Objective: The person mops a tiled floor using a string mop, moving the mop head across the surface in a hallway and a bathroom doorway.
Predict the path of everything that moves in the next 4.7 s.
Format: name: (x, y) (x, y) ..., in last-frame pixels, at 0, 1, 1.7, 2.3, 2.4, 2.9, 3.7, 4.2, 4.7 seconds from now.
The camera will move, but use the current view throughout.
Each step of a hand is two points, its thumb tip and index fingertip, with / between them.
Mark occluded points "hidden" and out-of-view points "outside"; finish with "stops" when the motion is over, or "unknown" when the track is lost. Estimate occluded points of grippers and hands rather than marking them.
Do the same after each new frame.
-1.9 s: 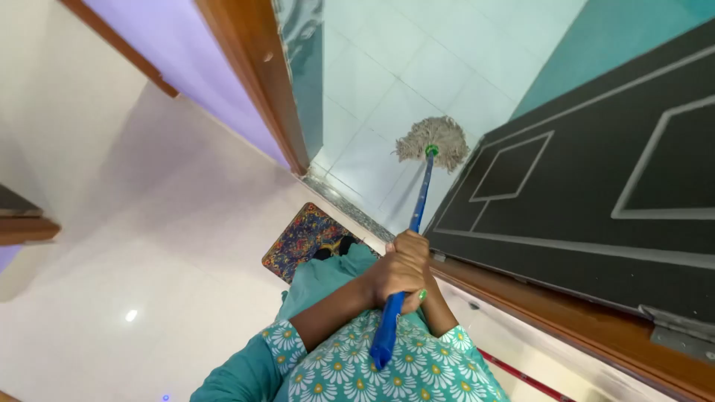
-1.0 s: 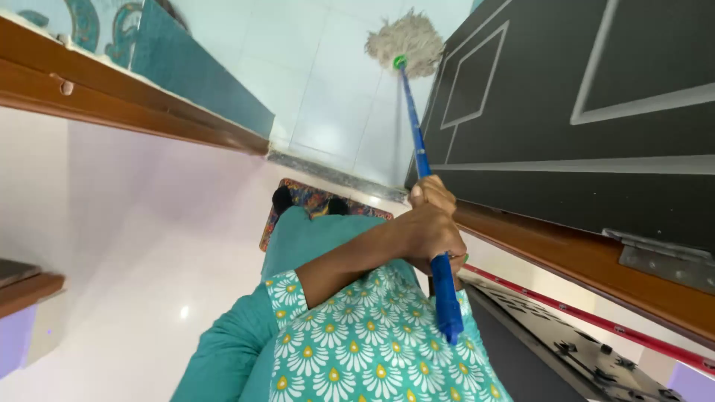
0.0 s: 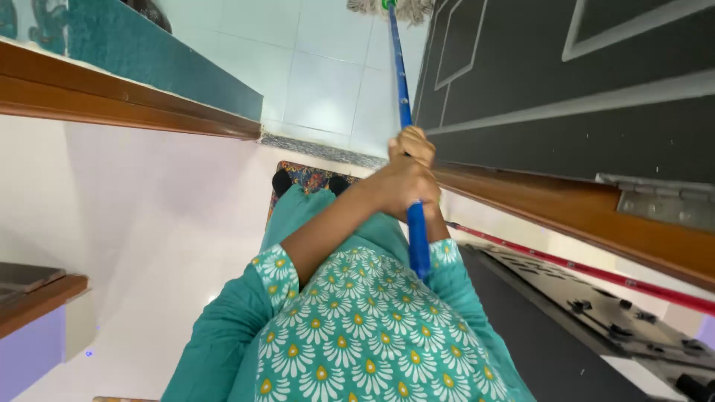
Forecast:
string mop with blue handle: (403, 95) (396, 109) (427, 115) (406, 109) (430, 123) (494, 199) (431, 138) (428, 131) (481, 247)
left hand: (429, 213)/(418, 204) (410, 215)/(396, 212) (445, 243)/(434, 236) (392, 231)/(388, 227) (420, 249)/(418, 242) (472, 277)/(466, 261) (394, 232)/(388, 225) (387, 228)/(386, 224) (446, 316)/(445, 309)
right hand: (388, 140)/(407, 154) (362, 153)/(386, 167) (404, 164)/(425, 185) (370, 182)/(377, 182) (388, 188)/(398, 190) (454, 320)/(492, 310) (376, 252)/(387, 264) (365, 254)/(375, 262) (442, 351)/(448, 365)

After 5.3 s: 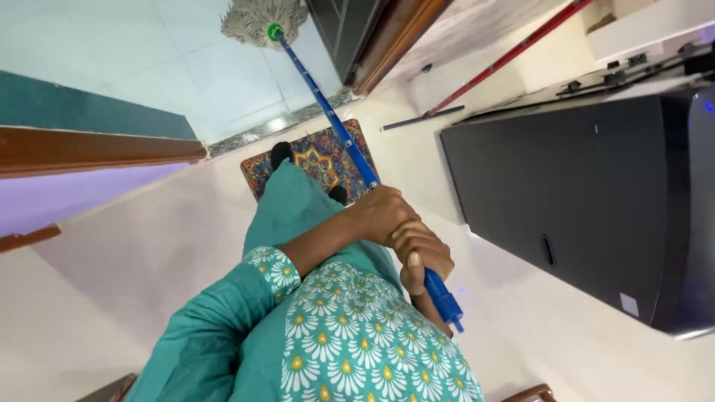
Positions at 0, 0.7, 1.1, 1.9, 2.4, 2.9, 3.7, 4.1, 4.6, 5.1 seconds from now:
string mop with blue handle: (330, 114) (250, 40) (222, 13) (207, 19) (224, 4) (201, 10) (196, 1) outside outside outside
left hand: (413, 241)/(408, 232) (343, 177)/(350, 168) (307, 137)/(309, 130) (332, 145)/(331, 136) (308, 106)/(306, 101) (340, 132)/(335, 122) (275, 96)/(270, 94) (299, 110)/(293, 100) (276, 104)/(275, 94) (258, 98)/(254, 92)
right hand: (413, 252)/(410, 266) (325, 165)/(326, 186) (271, 123)/(276, 139) (283, 121)/(301, 154) (268, 91)/(275, 110) (264, 107)/(291, 140) (223, 99)/(238, 107) (206, 99)/(248, 119) (183, 76)/(220, 108) (187, 99)/(206, 109)

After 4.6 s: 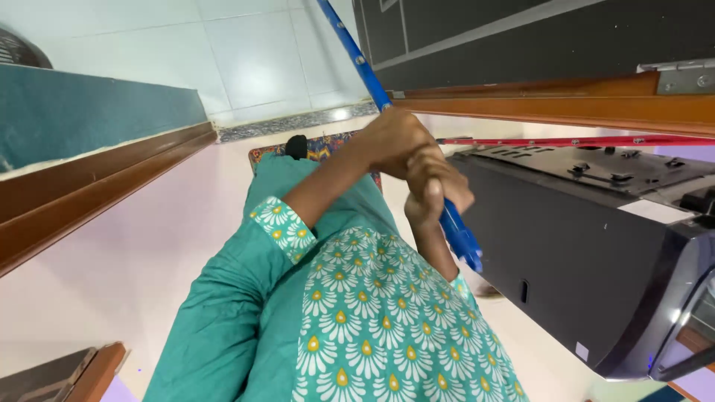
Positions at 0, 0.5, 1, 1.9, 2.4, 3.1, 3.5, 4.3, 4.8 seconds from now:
string mop with blue handle: (361, 63) (351, 57) (358, 97) (359, 54) (383, 87) (360, 11) (410, 27) (391, 23) outside
left hand: (423, 169)/(424, 160) (397, 154)/(395, 148) (432, 230)/(434, 221) (417, 159)/(413, 151) (487, 227)/(487, 219) (410, 97)/(409, 93) (533, 135)/(529, 127) (487, 120)/(485, 110) (345, 75)/(345, 76)
right hand: (435, 183)/(423, 195) (377, 170)/(393, 183) (472, 261)/(454, 272) (410, 175)/(418, 185) (557, 258)/(525, 264) (416, 106)/(420, 116) (573, 145)/(575, 163) (542, 118)/(522, 139) (333, 102)/(348, 102)

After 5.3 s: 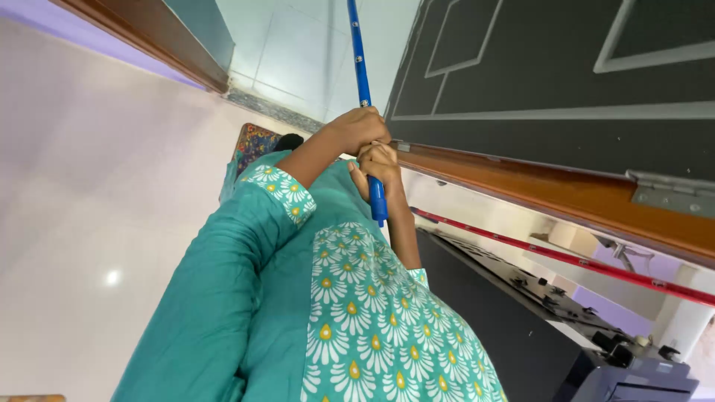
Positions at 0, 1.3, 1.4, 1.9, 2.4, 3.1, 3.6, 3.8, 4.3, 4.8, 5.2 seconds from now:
string mop with blue handle: (360, 63) (339, 172) (340, 172) (348, 106) (362, 24) (348, 44) (322, 78) (318, 75) outside outside outside
left hand: (373, 146)/(372, 145) (375, 277)/(376, 269) (371, 275)/(373, 268) (377, 221)/(376, 216) (391, 129)/(389, 122) (377, 150)/(372, 145) (387, 212)/(381, 204) (379, 216)/(381, 208) (382, 123)/(378, 115) (386, 17)/(384, 10) outside
right hand: (348, 165)/(364, 176) (364, 298)/(367, 314) (363, 296)/(366, 308) (363, 232)/(370, 248) (368, 122)/(382, 137) (351, 165)/(365, 175) (364, 221)/(375, 241) (368, 220)/(366, 234) (365, 89)/(368, 112) outside outside

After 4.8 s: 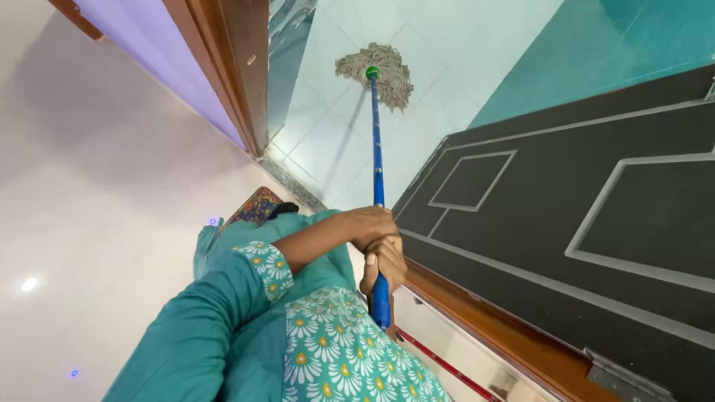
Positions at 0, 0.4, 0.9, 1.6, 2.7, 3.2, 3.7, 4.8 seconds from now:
string mop with blue handle: (378, 152) (396, 139) (421, 147) (375, 131) (358, 120) (378, 113) (380, 90) (373, 29)
left hand: (376, 259)/(377, 253) (392, 228)/(390, 225) (451, 239)/(436, 238) (397, 215)/(398, 210) (400, 211)/(405, 204) (401, 201)/(393, 193) (394, 183)/(386, 182) (388, 108)/(383, 114)
right hand: (373, 258)/(372, 271) (384, 217)/(386, 233) (448, 240)/(462, 257) (396, 203)/(401, 221) (387, 198)/(399, 215) (394, 190)/(404, 207) (384, 186)/(398, 197) (383, 119)/(397, 124)

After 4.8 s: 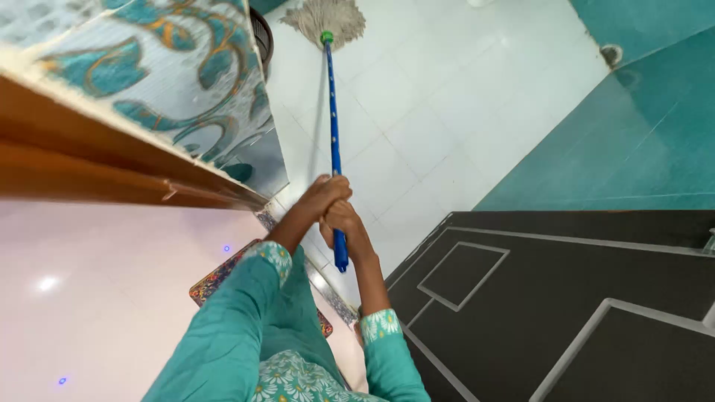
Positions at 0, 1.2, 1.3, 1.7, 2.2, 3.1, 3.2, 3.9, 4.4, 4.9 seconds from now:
string mop with blue handle: (334, 125) (373, 259) (372, 252) (333, 211) (307, 167) (273, 215) (272, 206) (316, 71) (321, 139) (329, 218)
left hand: (348, 193)/(341, 198) (384, 364)/(380, 352) (379, 353)/(377, 341) (343, 313)/(336, 304) (306, 250)/(311, 248) (311, 334)/(293, 328) (307, 332)/(286, 325) (330, 148)/(327, 146) (327, 234)/(323, 233) (343, 340)/(344, 324)
right hand: (322, 219)/(334, 228) (373, 377)/(370, 387) (375, 367)/(367, 376) (312, 311)/(315, 328) (247, 261)/(268, 267) (250, 327)/(261, 340) (245, 329)/(255, 339) (285, 147)/(293, 156) (293, 240)/(300, 249) (327, 340)/(326, 357)

